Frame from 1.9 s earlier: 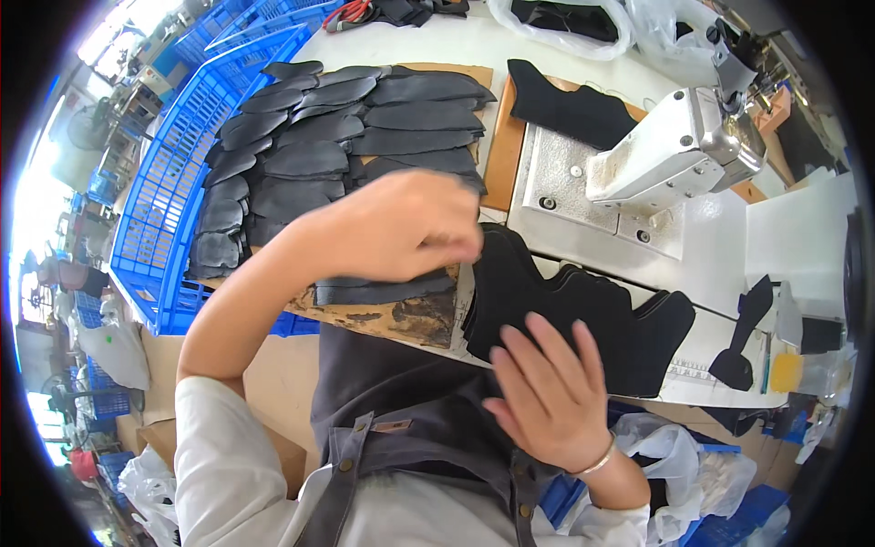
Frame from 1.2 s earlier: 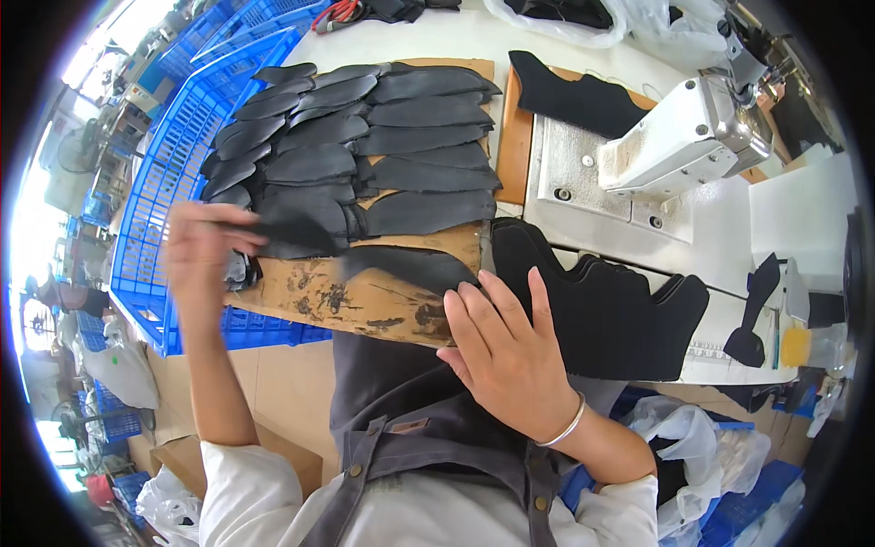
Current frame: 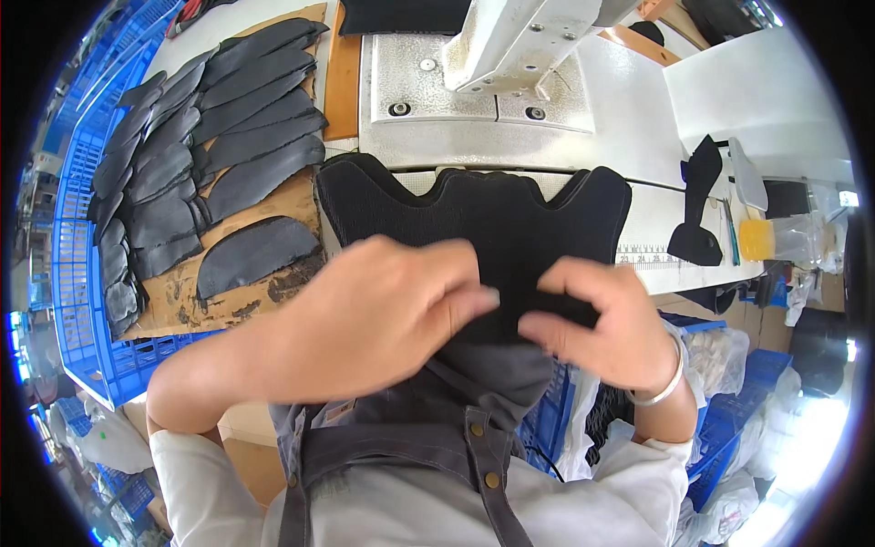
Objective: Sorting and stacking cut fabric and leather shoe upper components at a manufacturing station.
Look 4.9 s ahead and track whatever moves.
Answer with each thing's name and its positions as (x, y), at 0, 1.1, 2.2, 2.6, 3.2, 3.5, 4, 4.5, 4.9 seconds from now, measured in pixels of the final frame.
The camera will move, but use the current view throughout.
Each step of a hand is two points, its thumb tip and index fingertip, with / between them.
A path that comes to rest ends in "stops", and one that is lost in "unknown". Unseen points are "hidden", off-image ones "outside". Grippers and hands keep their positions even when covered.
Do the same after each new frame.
curved dark leather piece: (511, 304) (498, 251) (474, 250) (480, 253) (503, 250) (506, 250) (493, 260) (503, 257) (312, 102)
black fabric shoe upper panel: (479, 235) (479, 235) (479, 235) (479, 235) (479, 235) (479, 235) (479, 235) (493, 219) (330, 60)
left hand: (473, 307)/(452, 299) (477, 268)/(428, 231) (447, 255)/(401, 235) (432, 262)/(409, 211) (471, 339)/(512, 247) (469, 336)/(513, 251) (433, 336)/(422, 228) (482, 320)/(480, 207) (159, 154)/(221, 34)
right hand: (524, 335)/(539, 312) (515, 276)/(538, 242) (512, 279)/(541, 231) (511, 282)/(545, 236) (566, 248)/(587, 255) (562, 254)/(586, 255) (551, 289)/(598, 205) (542, 276)/(534, 224) (533, 278)/(541, 199)

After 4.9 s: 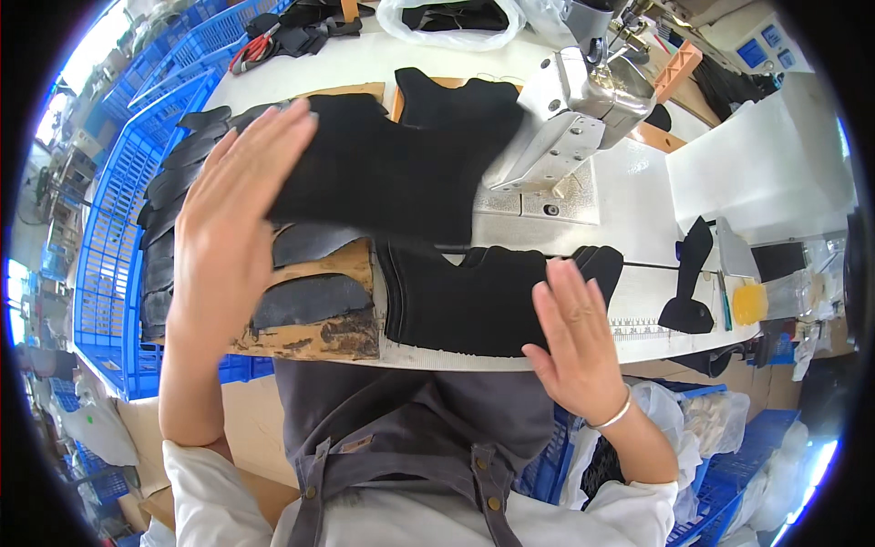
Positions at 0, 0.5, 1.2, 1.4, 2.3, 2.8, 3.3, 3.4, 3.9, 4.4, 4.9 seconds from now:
black fabric shoe upper panel: (390, 164) (481, 99) (446, 114) stops
curved dark leather piece: (309, 299) (309, 299) (315, 298) (309, 278) (511, 332) (517, 314) (515, 303) (516, 304) (520, 304) (506, 307) (501, 310)
left hand: (240, 211)/(303, 122) (464, 108)/(483, 66) (316, 330)/(315, 320) (306, 321)/(294, 306) (482, 337)/(456, 314) (489, 312)/(469, 296) (491, 313)/(458, 292) (492, 314)/(460, 291) (494, 318)/(465, 290) (475, 308)/(444, 291) (466, 318)/(438, 303)
right hand: (534, 345)/(543, 283) (515, 356)/(514, 301) (526, 347)/(522, 300) (522, 377)/(521, 340) (528, 355)/(567, 352) (537, 338)/(554, 311) (531, 321)/(566, 306) (533, 321)/(569, 305) (537, 324)/(567, 308) (521, 327)/(567, 301) (522, 328)/(576, 309)

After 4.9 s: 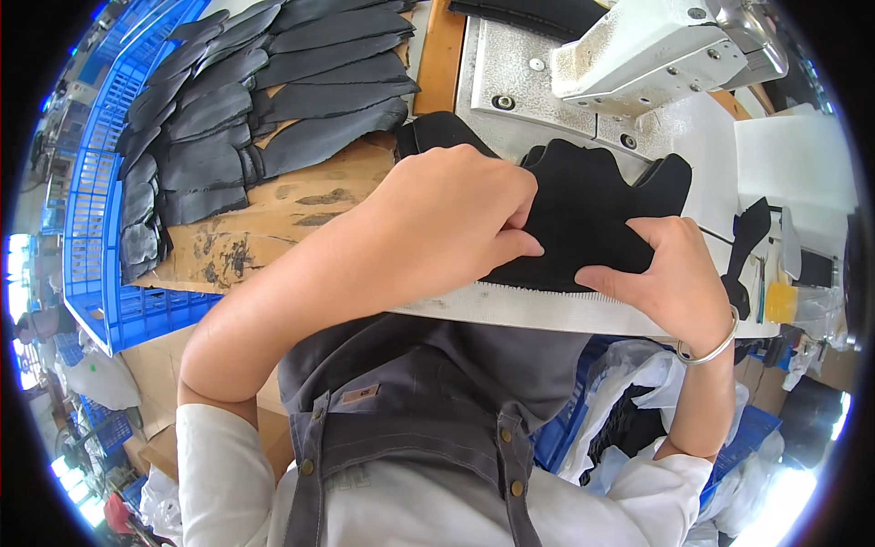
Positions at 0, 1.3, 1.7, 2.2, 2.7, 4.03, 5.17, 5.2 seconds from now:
curved dark leather piece: (563, 249) (565, 255) (616, 252) hidden hidden hidden hidden hidden
black fabric shoe upper panel: (565, 212) (561, 213) (624, 209) outside outside (536, 11) stops
curved dark leather piece: (332, 137) (332, 137) (332, 137) (332, 137) (332, 137) (392, 262) (575, 256) (574, 257)
tapered dark leather piece: (338, 98) (338, 98) (338, 98) (338, 98) (338, 98) (341, 76) (345, 92) (345, 92)
left hand: (524, 253)/(491, 229) (547, 342)/(598, 264) (565, 322)/(612, 243) outside (508, 51)/(498, 16) (379, 299)/(396, 291) (549, 268)/(502, 243) (549, 270)/(501, 244)
right hand: (583, 275)/(644, 266) (640, 256)/(672, 243) (684, 274)/(716, 223) (642, 260)/(675, 213) (645, 260)/(650, 238) (391, 51)/(398, 49) (583, 278)/(593, 241) (582, 278)/(592, 240)

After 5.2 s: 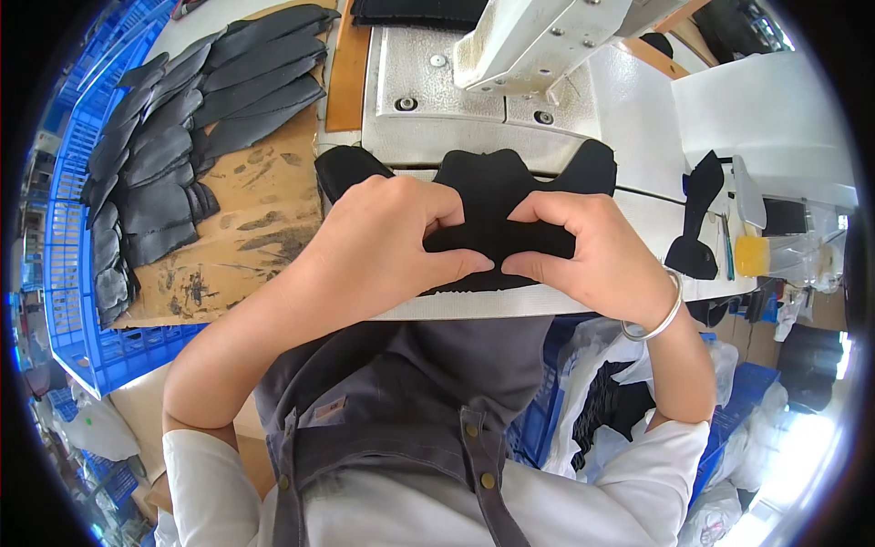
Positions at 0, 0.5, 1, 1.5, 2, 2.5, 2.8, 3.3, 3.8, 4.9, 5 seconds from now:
curved dark leather piece: (498, 245) (495, 246) (493, 246) (472, 251) (469, 258) (451, 255) (498, 247) (514, 247) (508, 250) (511, 248) (513, 227)
black fabric shoe upper panel: (484, 205) (484, 205) (484, 205) (484, 205) (484, 205) (484, 205) (484, 205) (484, 205) (484, 205) (496, 215) (496, 190)
left hand: (474, 261)/(422, 243) (474, 261)/(424, 237) (474, 266)/(432, 238) (439, 260)/(399, 247) (444, 260)/(404, 242) (391, 280)/(376, 208) (471, 344)/(495, 243) (470, 338)/(500, 252) (465, 337)/(501, 262) (481, 307)/(485, 211) (462, 273)/(476, 188)
right hand: (512, 265)/(518, 225) (514, 268)/(520, 225) (514, 274)/(521, 227) (511, 280)/(516, 221) (517, 282)/(522, 222) (514, 276)/(518, 219) (540, 258)/(560, 233) (568, 257)/(593, 254) (569, 257)/(589, 253) (558, 256)/(538, 204) (570, 233)/(554, 169)

